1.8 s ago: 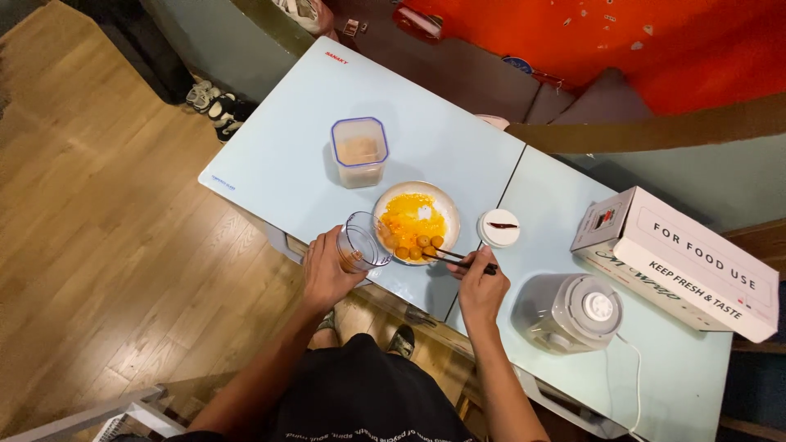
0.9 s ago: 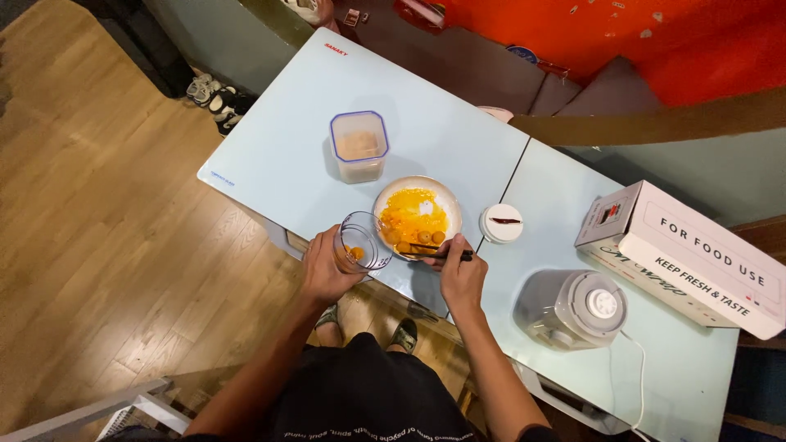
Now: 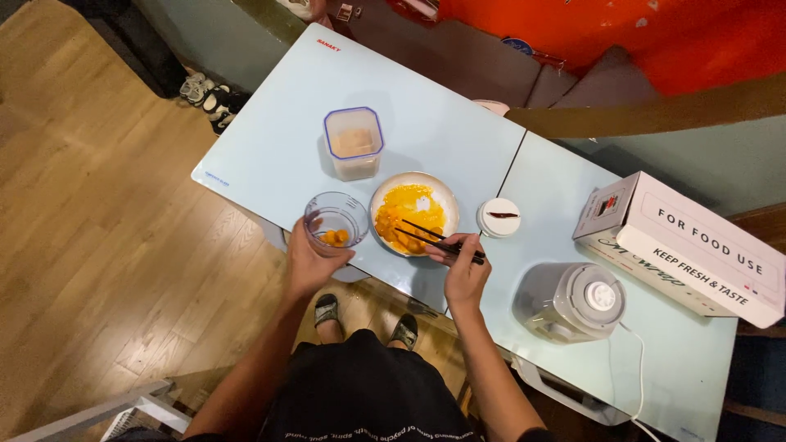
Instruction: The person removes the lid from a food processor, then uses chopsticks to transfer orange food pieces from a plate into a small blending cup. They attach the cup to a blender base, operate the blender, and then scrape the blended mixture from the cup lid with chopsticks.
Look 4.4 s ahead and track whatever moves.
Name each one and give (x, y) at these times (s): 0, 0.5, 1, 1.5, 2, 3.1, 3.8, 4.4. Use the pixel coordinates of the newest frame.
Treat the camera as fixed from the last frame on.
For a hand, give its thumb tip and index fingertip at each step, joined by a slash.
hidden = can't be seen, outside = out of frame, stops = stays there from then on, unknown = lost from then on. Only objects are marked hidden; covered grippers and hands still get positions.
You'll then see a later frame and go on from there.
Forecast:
pair of black chopsticks: (440, 241) (409, 237) (419, 246) (424, 245) (454, 240) (462, 247) (427, 234) (454, 234)
clear blending cup: (334, 223) (332, 230) (355, 238) (333, 240) (347, 237) (358, 239) (346, 240) (347, 238)
round orange food piece: hidden hidden hidden hidden hidden hidden (385, 221) (405, 217)
left hand: (353, 257)/(316, 215) (346, 261)/(310, 220) (365, 265)/(336, 217) (354, 263)/(318, 226) (361, 263)/(328, 222) (366, 265)/(337, 219) (362, 265)/(330, 226) (360, 264)/(326, 221)
right hand: (475, 235)/(450, 242) (425, 231)/(413, 240) (478, 237)/(441, 245) (457, 230)/(434, 243) (491, 230)/(461, 240) (513, 245)/(478, 250) (460, 224)/(438, 235) (500, 228)/(467, 235)

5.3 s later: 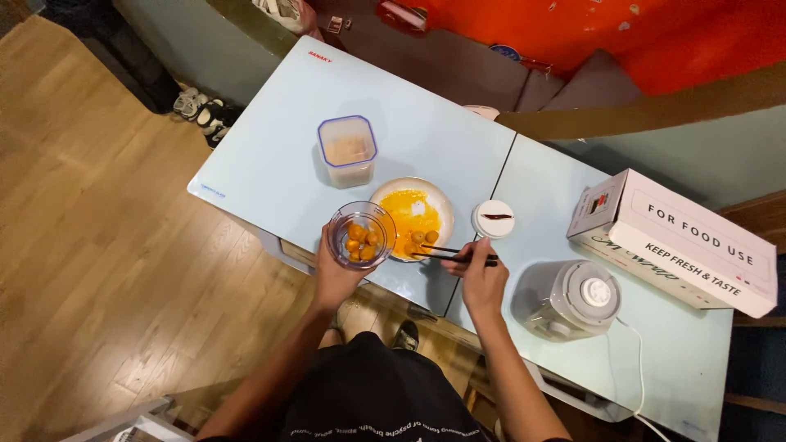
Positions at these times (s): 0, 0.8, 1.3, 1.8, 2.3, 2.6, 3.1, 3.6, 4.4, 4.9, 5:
pair of black chopsticks: (454, 254) (475, 259) (463, 252) (450, 251) (438, 246) (425, 243) (424, 242) (423, 243) (405, 258) (456, 253) (454, 251)
round orange food piece: (418, 237) (418, 237) (418, 237) (419, 238) (400, 231) (395, 233) (389, 230) (390, 233) (350, 255) hidden hidden
left hand: (380, 261)/(345, 221) (374, 266)/(341, 225) (380, 273)/(352, 230) (368, 266)/(335, 230) (372, 268)/(339, 231) (368, 266)/(335, 231) (368, 266)/(335, 228) (363, 269)/(329, 230) (368, 269)/(336, 231) stops
right hand: (486, 238)/(461, 255) (521, 251)/(489, 259) (514, 248)/(478, 252) (475, 241)/(456, 253) (463, 236)/(443, 246) (448, 230)/(432, 243) (450, 230)/(431, 241) (449, 227)/(430, 240) (463, 246)/(432, 253) (487, 237)/(466, 249) (484, 237)/(464, 250)

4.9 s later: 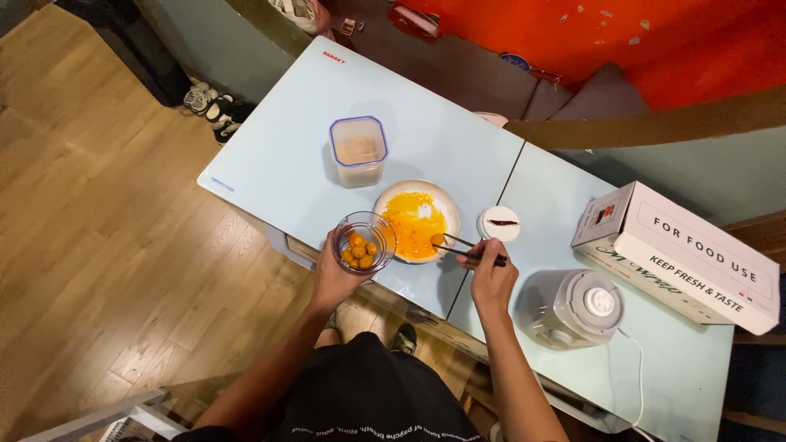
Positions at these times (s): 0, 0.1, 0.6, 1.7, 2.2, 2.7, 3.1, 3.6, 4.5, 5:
pair of black chopsticks: (469, 250) (467, 249) (477, 249) (486, 253) (459, 246) (448, 226) (439, 220) stops
clear blending cup: (364, 243) (363, 242) (364, 242) (361, 230) (359, 223) (354, 258) (349, 259) (378, 244) (401, 251) (392, 252)
white round blade lid: (499, 225) (499, 225) (499, 225) (499, 225) (499, 225) (499, 225) (499, 225) (500, 218) (418, 253) (406, 252)
left hand: (377, 268)/(349, 229) (377, 269)/(349, 228) (379, 267)/(349, 226) (377, 251)/(340, 211) (380, 246)/(345, 213) (374, 281)/(345, 240) (371, 284)/(341, 242) (395, 273)/(367, 224) (415, 273)/(392, 219) (405, 271)/(387, 220)
right hand: (497, 238)/(475, 250) (494, 238)/(473, 250) (512, 242)/(486, 252) (526, 259)/(493, 255) (504, 259)/(470, 250) (490, 225)/(462, 230) (479, 228)/(468, 231) (474, 227)/(525, 209) (428, 270)/(411, 231) (404, 266)/(404, 240)

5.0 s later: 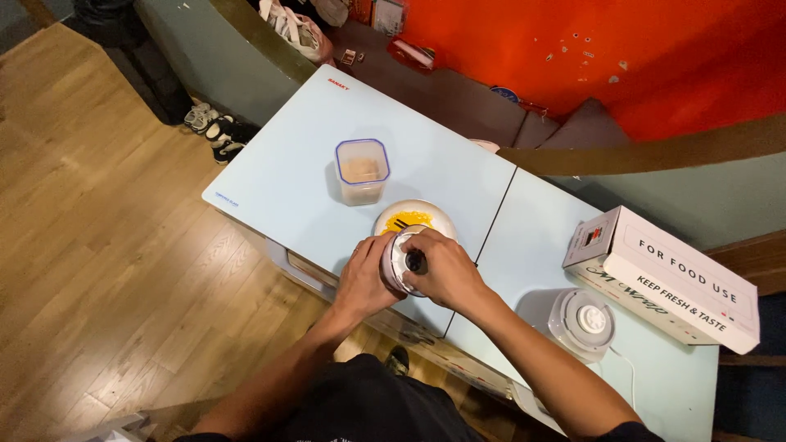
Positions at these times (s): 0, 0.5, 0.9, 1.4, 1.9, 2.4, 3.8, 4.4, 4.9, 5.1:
clear blending cup: (395, 263) (393, 281) (418, 298) (457, 311) (469, 320) (477, 304) (640, 311) (619, 293) stops
white round blade lid: (413, 260) (414, 283) (444, 300) (490, 314) (498, 328) (503, 310) (608, 299) (597, 295) (598, 291) (592, 292)
left hand: (408, 282)/(392, 232) (399, 311)/(413, 251) (410, 328)/(436, 285) (437, 339)/(471, 295) (440, 353)/(468, 311) (460, 339)/(485, 285) (551, 349)/(546, 271) (562, 343)/(560, 268) stops
right hand: (407, 276)/(408, 251) (415, 302)/(407, 276) (439, 321)/(439, 292) (482, 343)/(489, 317) (491, 352)/(501, 320) (492, 336)/(495, 286) (620, 319)/(658, 294) (590, 288)/(628, 270) (591, 309)/(616, 269) (588, 296)/(628, 270)

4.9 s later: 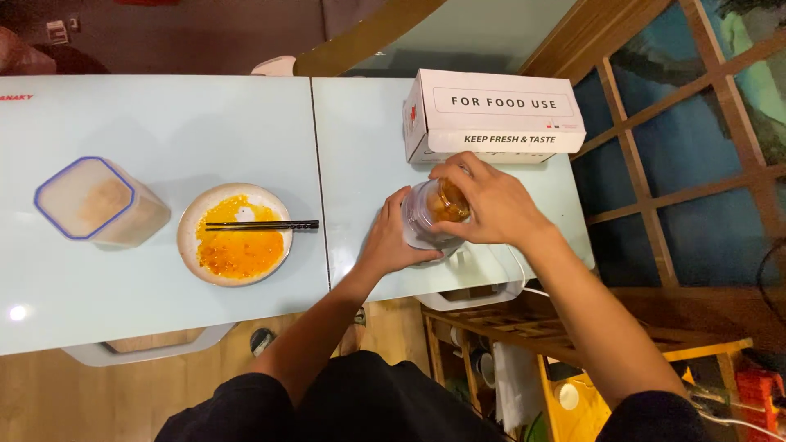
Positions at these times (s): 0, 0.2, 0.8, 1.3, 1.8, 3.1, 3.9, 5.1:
clear blending cup: (445, 204) (447, 201) (449, 199) (453, 197) (462, 205) stops
white round blade lid: (429, 212) (428, 212) (431, 210) (433, 208) (446, 222) stops
left hand: (440, 256)/(406, 187) (440, 256)/(407, 186) (439, 255)/(407, 184) (441, 256)/(405, 187) (452, 248)/(415, 174) (454, 245)/(436, 178) stops
right hand: (435, 230)/(437, 175) (430, 215)/(453, 165) (438, 219)/(446, 171) (431, 192)/(463, 163) (490, 235)/(489, 231) (436, 252)/(424, 257) (416, 259)/(431, 259) (419, 255)/(430, 259)

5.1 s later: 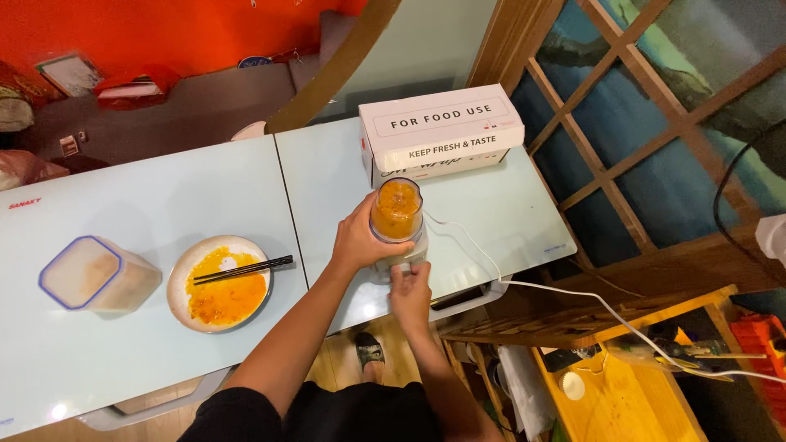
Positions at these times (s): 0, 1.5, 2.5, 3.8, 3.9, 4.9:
clear blending cup: (397, 207) (397, 207) (397, 207) (396, 205) (395, 205) (323, 259)
white round blade lid: (397, 230) (397, 230) (397, 230) (397, 227) (394, 229) (346, 220)
left hand: (411, 246)/(382, 190) (410, 234)/(376, 183) (411, 240)/(376, 186) (420, 218)/(381, 172) (417, 227)/(403, 180) (296, 267)/(291, 237)
right hand: (395, 267)/(408, 269) (399, 262)/(413, 261) (402, 265)/(417, 265) (376, 259)/(427, 218) (375, 259)/(424, 219) (343, 249)/(376, 185)

